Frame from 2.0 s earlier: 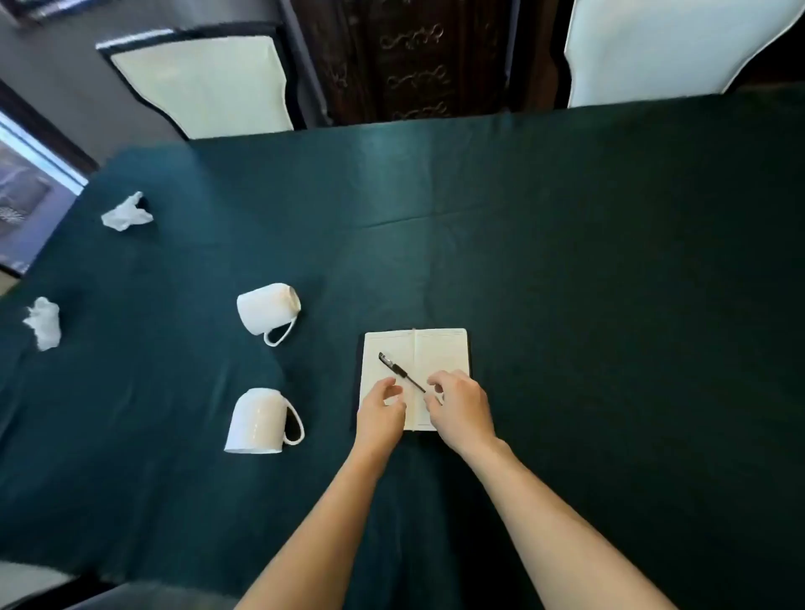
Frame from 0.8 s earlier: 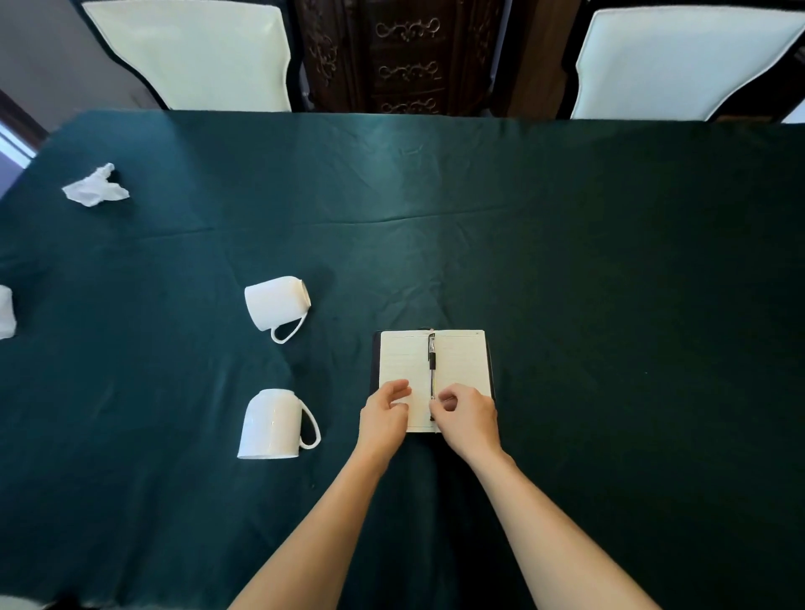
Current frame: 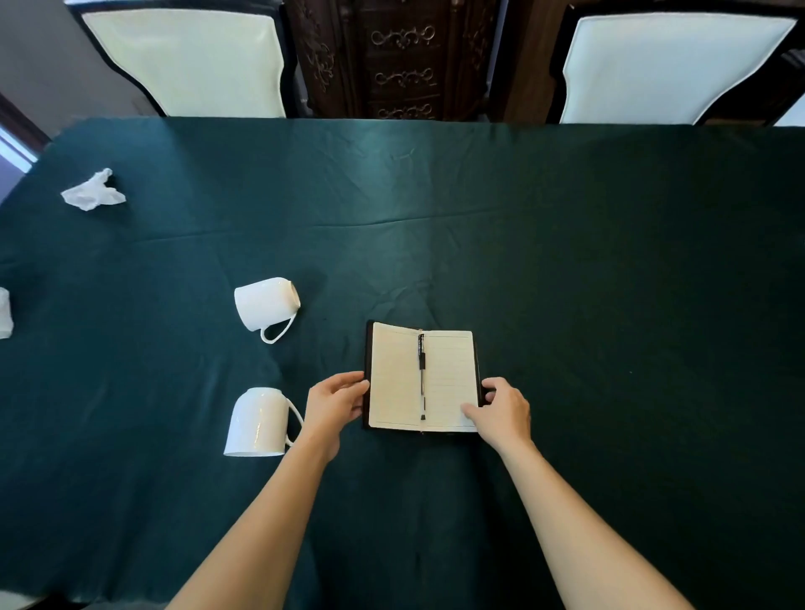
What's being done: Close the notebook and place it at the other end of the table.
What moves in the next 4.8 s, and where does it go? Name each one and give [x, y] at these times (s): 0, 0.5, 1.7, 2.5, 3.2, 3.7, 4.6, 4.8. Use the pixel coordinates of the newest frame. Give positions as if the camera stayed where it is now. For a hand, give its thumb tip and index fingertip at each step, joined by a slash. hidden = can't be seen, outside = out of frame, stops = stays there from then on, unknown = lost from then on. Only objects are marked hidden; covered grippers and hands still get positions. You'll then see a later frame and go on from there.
brown notebook: [423, 379] [452, 376] [444, 443] outside hidden hidden hidden hidden
left hand: [364, 386]/[364, 379] [437, 399]/[444, 391] [416, 432]/[420, 408] outside unknown
right hand: [466, 405]/[483, 384] [489, 369]/[475, 394] [463, 438]/[455, 434] outside unknown

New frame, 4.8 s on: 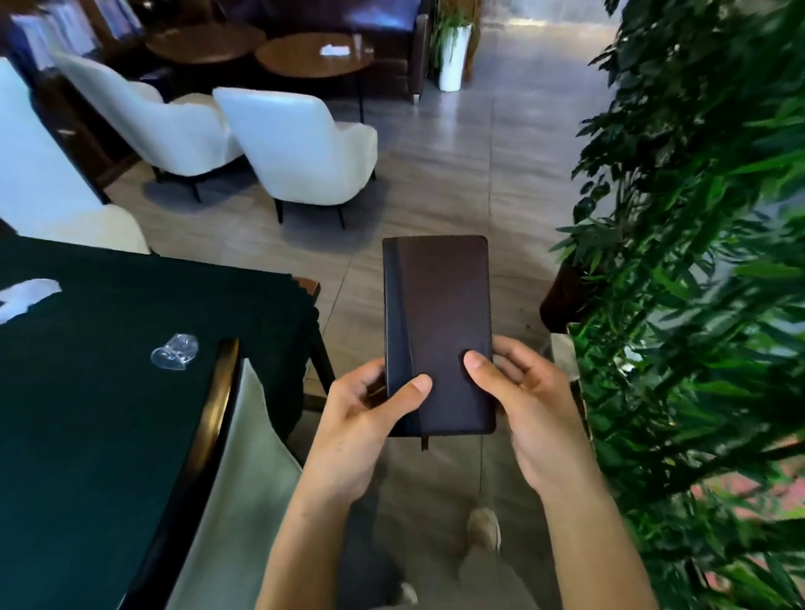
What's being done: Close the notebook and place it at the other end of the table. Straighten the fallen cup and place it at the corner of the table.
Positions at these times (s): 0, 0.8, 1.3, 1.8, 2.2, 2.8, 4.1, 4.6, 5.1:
brown notebook: [438, 335] [375, 216] [258, 243] [227, 291] [237, 306] [242, 310] hidden hidden hidden
left hand: [423, 371]/[429, 353] [383, 230]/[381, 232] [267, 250]/[272, 257] [245, 300]/[247, 298] [257, 317]/[253, 324] [263, 320]/[252, 341] outside unknown
right hand: [468, 353]/[467, 335] [396, 220]/[390, 211] [293, 243]/[288, 249] [254, 284]/[253, 287] [260, 298]/[262, 299] [266, 304]/[272, 303] outside outside unknown

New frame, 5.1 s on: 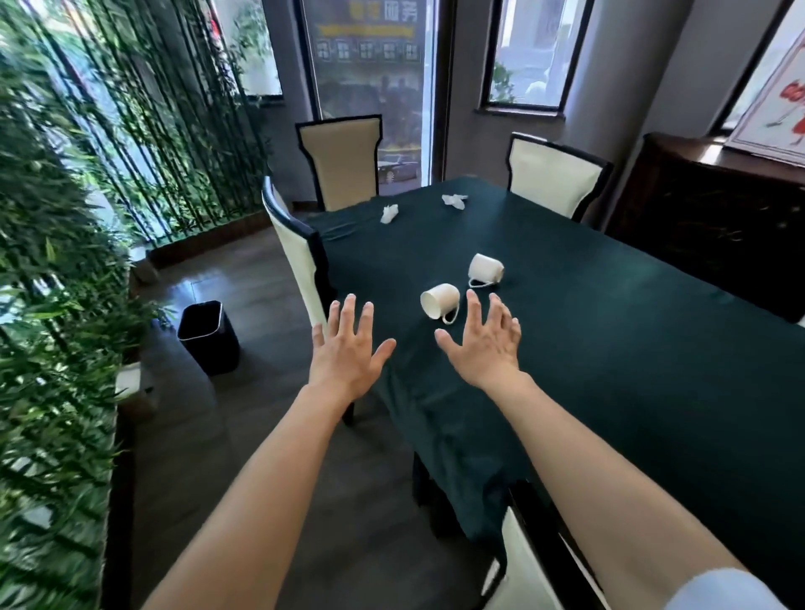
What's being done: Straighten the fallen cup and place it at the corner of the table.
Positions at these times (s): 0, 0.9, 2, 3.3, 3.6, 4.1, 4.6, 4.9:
white mug: [440, 301] [440, 301] [442, 298] [423, 293] stops
left hand: [390, 339]/[363, 303] [355, 264]/[346, 248] [422, 282]/[425, 290] [413, 280]/[418, 278] [413, 278]/[419, 277] [420, 277]/[421, 282] [463, 251]/[463, 259] [481, 246]/[479, 259]
right hand: [438, 329]/[475, 294] [407, 275]/[433, 260] [438, 304]/[450, 298] [423, 301]/[425, 304] [422, 299]/[425, 299] [427, 294]/[422, 295] [465, 273]/[489, 273] [478, 264]/[511, 264]

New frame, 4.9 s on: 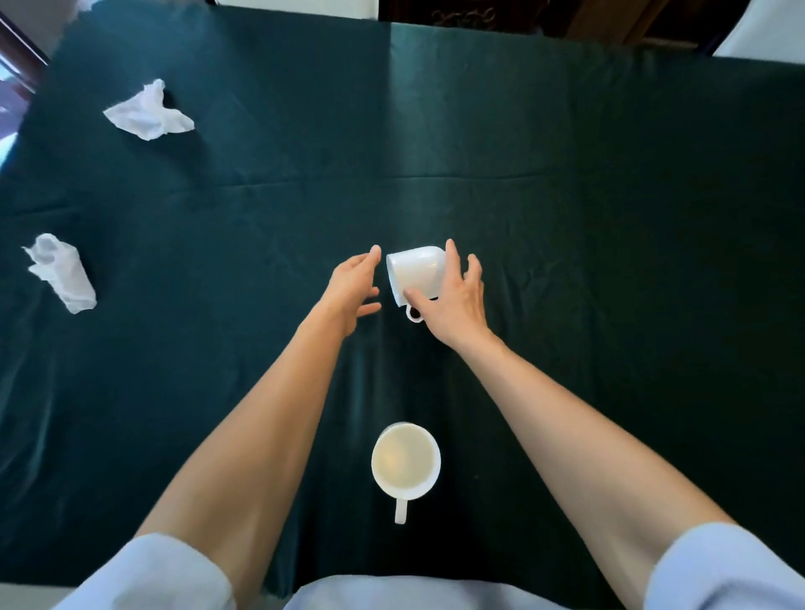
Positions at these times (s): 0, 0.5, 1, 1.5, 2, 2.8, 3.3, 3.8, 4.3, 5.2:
white mug: [406, 462] [406, 462] [406, 462] [406, 462] [406, 462] [406, 462] [404, 461] [397, 463] [109, 534] outside
white mug: [418, 273] [417, 271] [414, 278] [427, 304] [460, 323] [486, 458] [468, 453] [481, 456] [338, 512] outside
left hand: [378, 246]/[374, 256] [378, 257]/[386, 272] [384, 274]/[396, 289] [403, 297]/[417, 305] [458, 331]/[469, 354] [501, 509]/[488, 473] [410, 511]/[395, 499] [394, 497]/[422, 520] outside outside
right hand: [410, 291]/[454, 243] [389, 294]/[449, 250] [379, 289]/[439, 273] [412, 333]/[433, 337] [461, 347]/[452, 370] [486, 507]/[475, 529] [476, 514]/[468, 534] [476, 515]/[472, 537] outside outside

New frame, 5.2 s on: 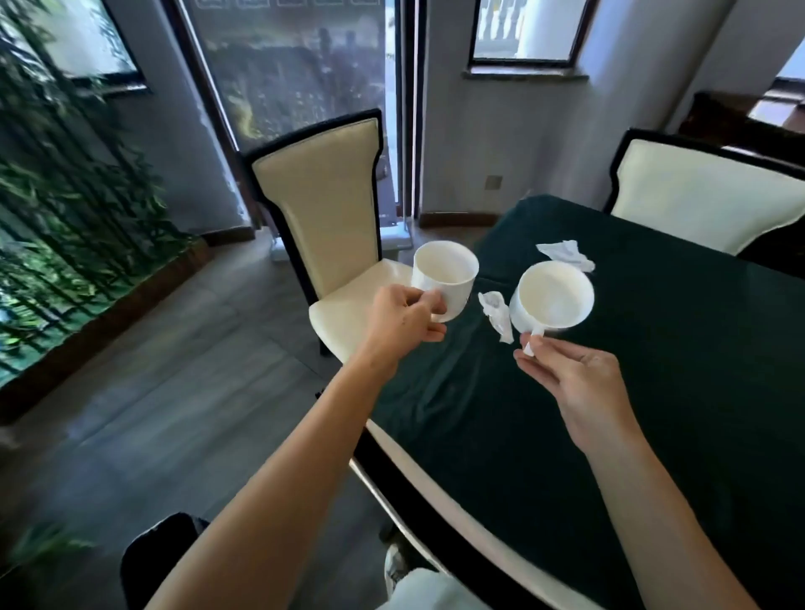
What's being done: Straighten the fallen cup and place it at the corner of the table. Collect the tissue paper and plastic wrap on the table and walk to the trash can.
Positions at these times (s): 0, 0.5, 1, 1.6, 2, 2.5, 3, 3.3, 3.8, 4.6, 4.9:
white mug: [443, 278] [403, 323] [396, 346] [393, 363] [391, 359] stops
white mug: [552, 299] [457, 341] [438, 373] [429, 387] stops
crumpled white tissue: [497, 314] [497, 314] [497, 314] [497, 314] [497, 314] [497, 314] [496, 318] [496, 317] [512, 300] [503, 287] [510, 273]
left hand: [431, 295]/[444, 313] [396, 331]/[394, 346] [387, 351]/[389, 365] [376, 376]/[382, 389] [379, 370]/[368, 379] [451, 297]/[450, 305] [473, 304]/[493, 299] [483, 309]/[496, 297] [511, 292]/[517, 291] [500, 278]/[507, 277] [506, 264]/[514, 263]
right hand: [534, 342]/[525, 339] [445, 365]/[441, 365] [419, 391]/[414, 388] [406, 405]/[400, 408] [411, 401]/[412, 420] [503, 338]/[492, 342] [507, 332]/[507, 342] [499, 317]/[509, 327] [527, 289]/[523, 280] [564, 260]/[565, 257] [576, 248]/[576, 234]

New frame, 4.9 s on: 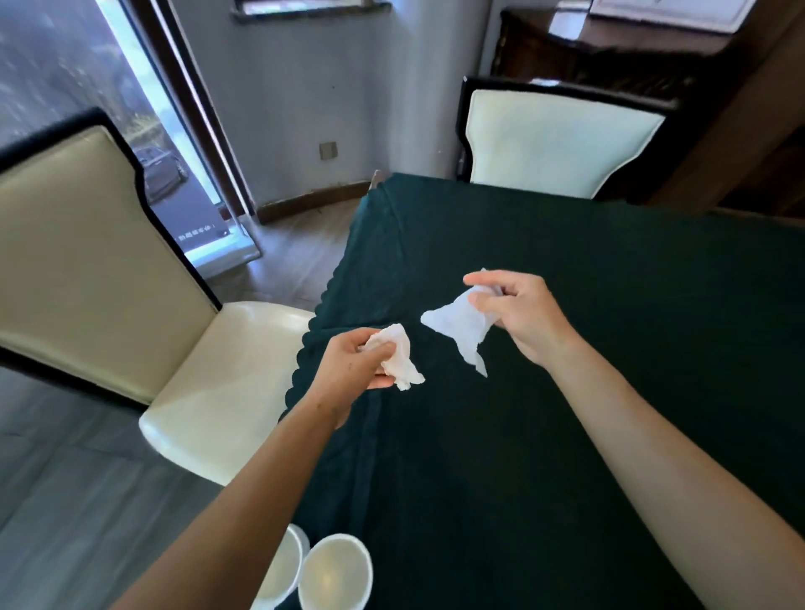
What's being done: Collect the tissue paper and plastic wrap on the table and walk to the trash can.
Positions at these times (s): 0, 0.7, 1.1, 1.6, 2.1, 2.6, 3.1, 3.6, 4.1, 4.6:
crumpled white tissue: [398, 355] outside outside hidden hidden hidden hidden hidden hidden hidden
crumpled white tissue: [463, 322] outside outside hidden hidden hidden hidden hidden hidden hidden
left hand: [388, 350]/[399, 345] outside outside unknown
right hand: [472, 300]/[466, 282] outside unknown

